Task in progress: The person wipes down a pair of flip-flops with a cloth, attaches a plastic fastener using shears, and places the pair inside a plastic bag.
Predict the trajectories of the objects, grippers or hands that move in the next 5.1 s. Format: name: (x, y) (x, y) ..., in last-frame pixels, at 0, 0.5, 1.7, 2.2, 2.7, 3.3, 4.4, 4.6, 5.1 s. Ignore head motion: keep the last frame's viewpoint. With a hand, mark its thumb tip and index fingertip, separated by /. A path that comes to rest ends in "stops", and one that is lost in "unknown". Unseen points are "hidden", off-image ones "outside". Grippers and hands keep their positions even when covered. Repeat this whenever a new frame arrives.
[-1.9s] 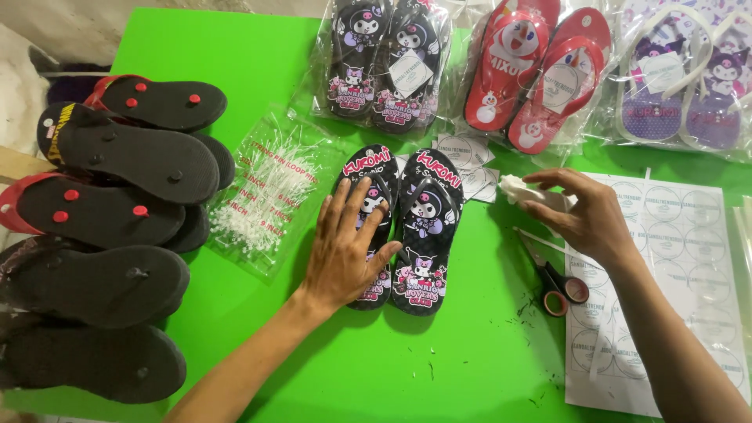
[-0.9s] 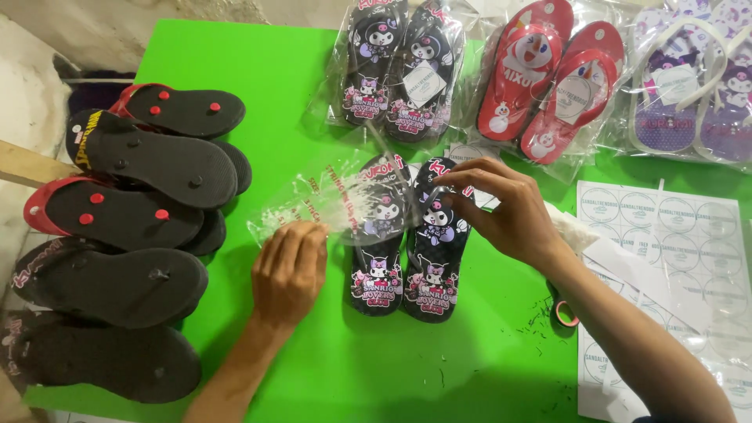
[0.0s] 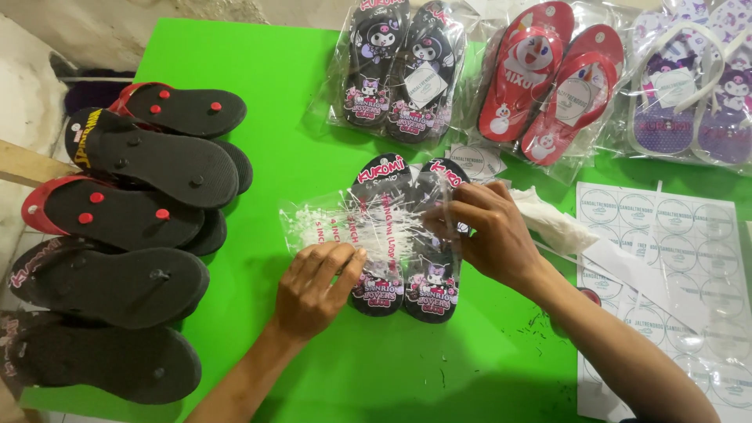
clear bag of white loop pins: (364, 230) (350, 217) (281, 219) stops
thin white plastic loop fastener: hidden hidden hidden hidden hidden hidden (475, 281) (478, 281) (490, 280)
left hand: (354, 261)/(361, 254) (333, 243)/(340, 238) (385, 238)/(381, 222) (391, 231)/(389, 211) (390, 230)/(386, 220) (373, 216)/(371, 213) (474, 284)/(472, 276) (475, 284)/(480, 277) (454, 260)/(453, 258)
right hand: (427, 222)/(429, 221) (473, 199)/(473, 200) (478, 233)/(487, 248) (481, 230)/(490, 236) (464, 235)/(472, 238) (465, 233)/(465, 216) (478, 288)/(484, 296) (477, 290)/(483, 300) (568, 301)/(566, 280)

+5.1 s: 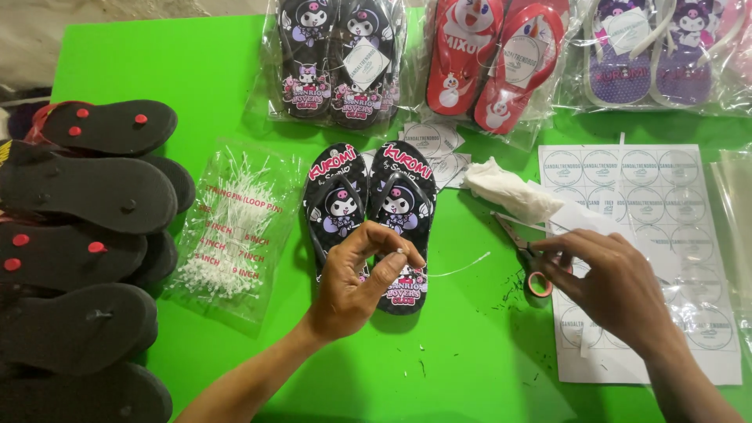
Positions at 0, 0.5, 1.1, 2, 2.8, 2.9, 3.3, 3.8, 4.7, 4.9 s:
thin white plastic loop fastener: (444, 273) (425, 264) (433, 266) (424, 268) (423, 267) (423, 267) (422, 266) (416, 259) stops
black and red scissors: (525, 253) (527, 253) (473, 303) (470, 289) (467, 295) (466, 296) (469, 293) (469, 292) (468, 286) (468, 285)
left hand: (403, 257)/(404, 254) (408, 261)/(409, 262) (424, 275)/(422, 271) (420, 269)/(420, 268) (420, 278)/(416, 269) (421, 277)/(417, 270) (418, 274)/(412, 270) (413, 262)/(413, 264) (422, 270)/(417, 267) (423, 271)/(416, 267)
right hand: (539, 274)/(534, 252) (535, 279)/(545, 259) (488, 344)/(487, 298) (482, 309)/(497, 282) (478, 325)/(485, 293) (478, 329)/(484, 297) (484, 332)/(491, 288) (481, 323)/(493, 289) (478, 308)/(491, 283) (476, 310)/(491, 284)

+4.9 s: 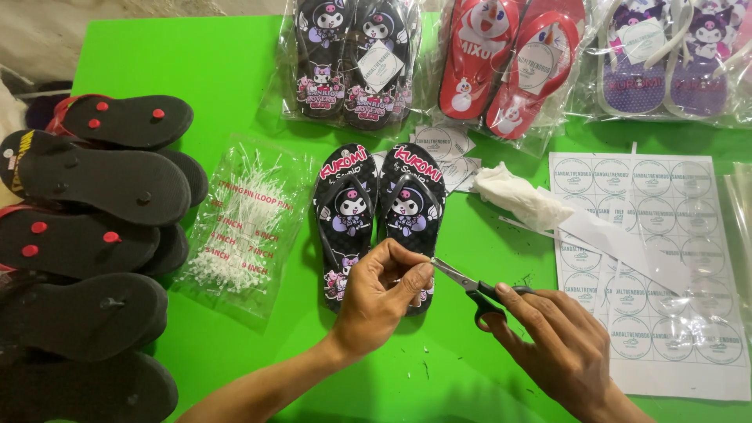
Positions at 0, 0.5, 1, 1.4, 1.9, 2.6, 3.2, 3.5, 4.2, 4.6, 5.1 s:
thin white plastic loop fastener: (430, 261) (430, 260) (431, 261) (432, 260) (430, 262) (439, 277) (432, 293) (425, 304) (410, 312) stops
black and red scissors: (477, 288) (474, 288) (473, 289) (473, 291) (486, 289) (487, 305) (482, 318) (477, 320) (464, 319) stops
left hand: (431, 272)/(424, 268) (430, 272)/(421, 272) (432, 274)/(424, 272) (431, 272)/(424, 271) (428, 269)/(427, 260) (429, 274)/(433, 272) (431, 286)/(434, 285) (426, 297)/(428, 294) (408, 293)/(406, 300) (415, 298)/(407, 304) (414, 303)/(410, 303)
right hand: (483, 314)/(499, 289) (480, 313)/(495, 288) (478, 316)/(493, 288) (481, 320)/(492, 294) (503, 335)/(505, 284) (506, 346)/(496, 302) (506, 356)/(493, 309) (498, 353)/(493, 310) (486, 338)/(478, 309) stops

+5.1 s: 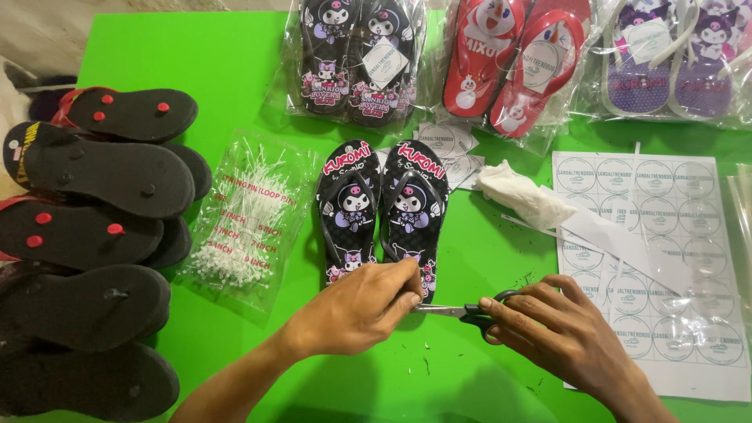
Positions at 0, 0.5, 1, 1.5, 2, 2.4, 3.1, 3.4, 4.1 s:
thin white plastic loop fastener: (417, 305) (417, 304) (418, 306) (418, 306) (418, 305) (417, 300) (421, 292) (425, 263) (434, 266)
black and red scissors: (466, 313) (468, 312) (466, 313) (464, 313) (464, 313) (464, 308) (465, 306) (492, 287) (484, 289)
left hand: (416, 298)/(412, 299) (417, 296)/(413, 296) (417, 298)/(414, 300) (417, 298)/(412, 300) (418, 298)/(415, 299) (419, 290)/(413, 291) (420, 282)/(417, 284) (427, 266)/(425, 259) (433, 268)/(427, 270)
right hand: (487, 332)/(482, 303) (487, 332)/(483, 303) (487, 334)/(481, 302) (487, 332)/(479, 304) (487, 335)/(478, 303) (485, 330)/(479, 299) (487, 329)/(482, 298) (503, 321)/(508, 280) (492, 310)/(507, 284)

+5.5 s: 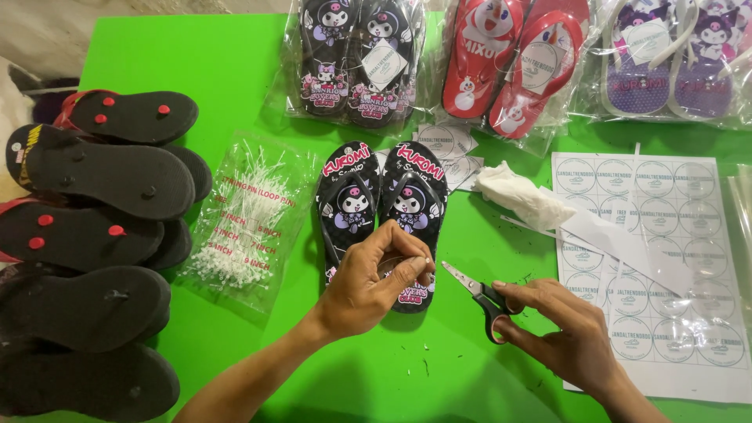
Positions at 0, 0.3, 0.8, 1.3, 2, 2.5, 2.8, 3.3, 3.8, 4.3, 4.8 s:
thin white plastic loop fastener: (423, 261) (434, 266) (429, 266) (428, 265) (429, 267) (430, 267) (430, 265) (427, 264) (426, 271) (426, 277) (425, 284)
black and red scissors: (483, 293) (477, 293) (477, 292) (476, 291) (474, 296) (475, 295) (475, 295) (477, 291) (478, 296) (472, 303) (471, 305)
left hand: (423, 264)/(418, 263) (430, 265)/(429, 265) (427, 264)/(420, 270) (426, 264)/(417, 269) (430, 269)/(423, 273) (430, 271)/(425, 274) (430, 269)/(425, 273) (422, 261)/(412, 270) (424, 272)/(413, 275) (423, 277)/(412, 278) (427, 281)/(417, 282)
right hand: (495, 327)/(498, 287) (489, 322)/(496, 288) (489, 324)/(498, 286) (486, 319)/(496, 287) (484, 326)/(491, 293) (487, 325)/(491, 290) (488, 327)/(492, 293) (490, 319)/(497, 285) (494, 332)/(495, 289) (491, 337)/(489, 296) (486, 336)/(486, 297)

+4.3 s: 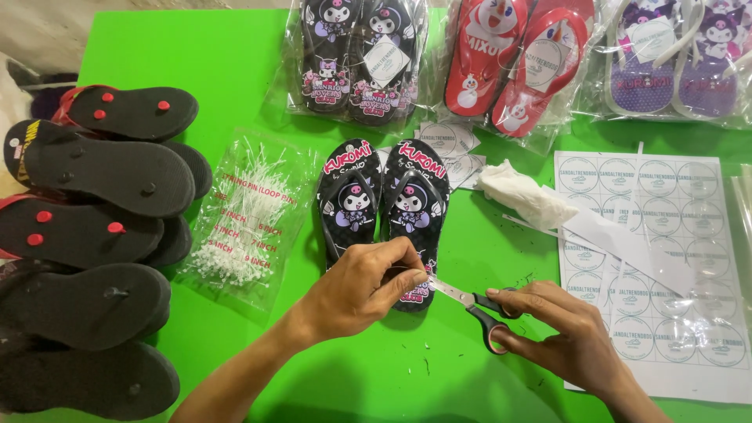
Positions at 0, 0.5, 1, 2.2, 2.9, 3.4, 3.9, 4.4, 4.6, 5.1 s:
thin white plastic loop fastener: (428, 276) (427, 283) (428, 286) (433, 277) (429, 283) (429, 283) (431, 283) (431, 282) (427, 265) (416, 239)
black and red scissors: (474, 302) (473, 304) (472, 305) (477, 301) (475, 304) (475, 304) (473, 304) (475, 303) (486, 290) (513, 263)
left hand: (425, 276)/(414, 277) (429, 280)/(419, 281) (430, 282)/(419, 282) (431, 277)/(429, 270) (426, 283)/(427, 276) (427, 284)/(425, 276) (428, 283)/(428, 281) (431, 279)/(428, 281) (426, 269)/(421, 275) (412, 239)/(404, 245)
right hand: (492, 336)/(491, 295) (488, 335)/(488, 296) (491, 336)/(488, 296) (496, 342)/(492, 292) (495, 346)/(487, 297) (496, 343)/(489, 297) (489, 334)/(488, 296) (491, 334)/(490, 294) (503, 328)/(502, 286) (516, 293)/(537, 280)

